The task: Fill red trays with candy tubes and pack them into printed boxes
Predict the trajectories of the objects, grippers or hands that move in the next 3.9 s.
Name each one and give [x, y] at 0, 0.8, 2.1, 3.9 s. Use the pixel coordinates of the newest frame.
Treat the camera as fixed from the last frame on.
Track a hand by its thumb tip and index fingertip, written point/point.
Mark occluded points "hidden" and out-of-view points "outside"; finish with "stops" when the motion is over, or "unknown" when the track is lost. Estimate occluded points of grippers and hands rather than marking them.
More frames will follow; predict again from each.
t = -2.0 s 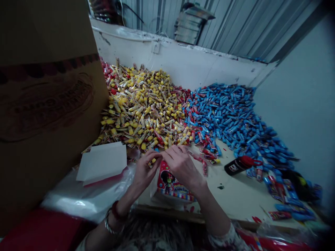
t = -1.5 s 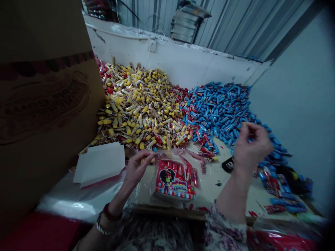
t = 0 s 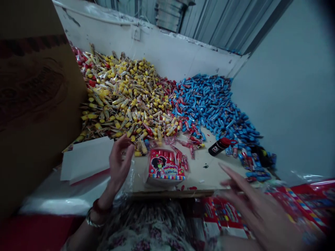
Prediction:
red printed candy box: [166, 167] [169, 165] [166, 164] [172, 172]
left hand: [135, 150]/[131, 139] [165, 171]/[165, 175] [136, 155]/[145, 152] [160, 168]/[162, 153]
right hand: [222, 185]/[221, 164] [175, 134]/[176, 130] [169, 189]/[165, 172] [202, 194]/[195, 187]

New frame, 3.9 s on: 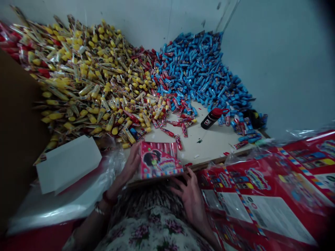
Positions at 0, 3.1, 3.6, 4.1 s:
red candy tube: [178, 142] hidden [156, 135] [158, 135]

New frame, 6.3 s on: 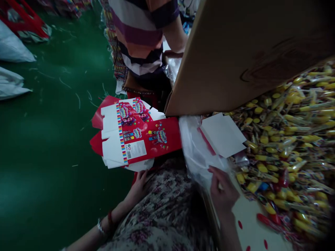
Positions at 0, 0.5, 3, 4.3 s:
left hand: [149, 182]/[150, 170] [151, 184]/[157, 179] unknown
right hand: [215, 175]/[210, 168] [159, 164]/[158, 170] unknown

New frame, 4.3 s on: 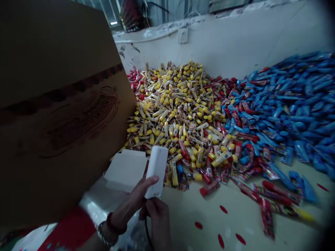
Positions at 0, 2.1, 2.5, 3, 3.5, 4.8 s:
bunch of yellow and red candy tubes: hidden [219, 109] [218, 123] [212, 128] [213, 129] [218, 124]
left hand: [156, 177]/[161, 181] [220, 99]/[221, 95] [218, 113]/[219, 115] [198, 121]/[201, 118] [203, 115]/[209, 112] unknown
right hand: [146, 197]/[142, 212] [223, 99]/[226, 98] [220, 118]/[223, 118] [224, 132]/[219, 126] [222, 108]/[221, 110] [214, 112]/[215, 114]

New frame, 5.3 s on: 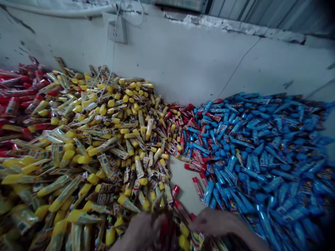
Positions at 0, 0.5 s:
left hand: [160, 220]/[160, 219] [162, 149]/[161, 144]
right hand: [193, 226]/[205, 234] [173, 131]/[176, 125]

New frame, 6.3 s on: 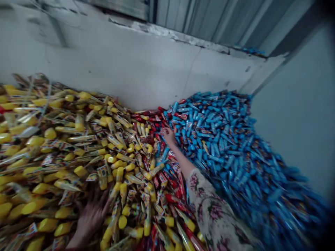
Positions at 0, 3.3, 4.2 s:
left hand: [105, 198]/[109, 189] [111, 198]/[111, 188] [112, 197]/[111, 184]
right hand: [164, 129]/[162, 128] [155, 180]/[150, 173] [149, 162]/[151, 157]

